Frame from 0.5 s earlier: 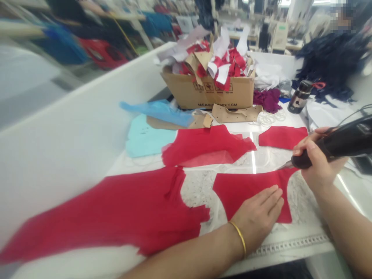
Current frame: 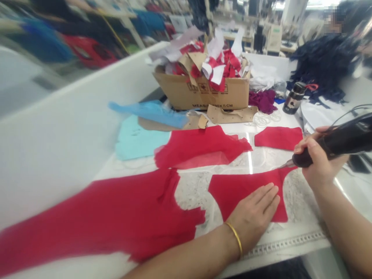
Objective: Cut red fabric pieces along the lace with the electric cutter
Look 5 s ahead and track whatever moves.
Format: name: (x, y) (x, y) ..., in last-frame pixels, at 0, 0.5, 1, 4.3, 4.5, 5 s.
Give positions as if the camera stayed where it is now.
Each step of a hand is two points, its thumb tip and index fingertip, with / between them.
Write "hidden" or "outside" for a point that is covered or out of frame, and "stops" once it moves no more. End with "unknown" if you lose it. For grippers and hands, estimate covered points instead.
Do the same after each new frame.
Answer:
black electric cutter: (338, 143) (342, 140) (346, 137) hidden (326, 153) (326, 153)
small red fabric piece with curved edges: (247, 193) (247, 193) (245, 192) (283, 140) stops
left hand: (269, 208)/(278, 198) (268, 208)/(278, 199) (268, 207)/(277, 199) outside outside/(42, 225) (247, 154)/(247, 155)
right hand: (307, 138)/(316, 133) (311, 137)/(322, 131) (315, 134)/(325, 130) (246, 184)/(247, 181) (271, 169)/(266, 169) (282, 156)/(278, 153)

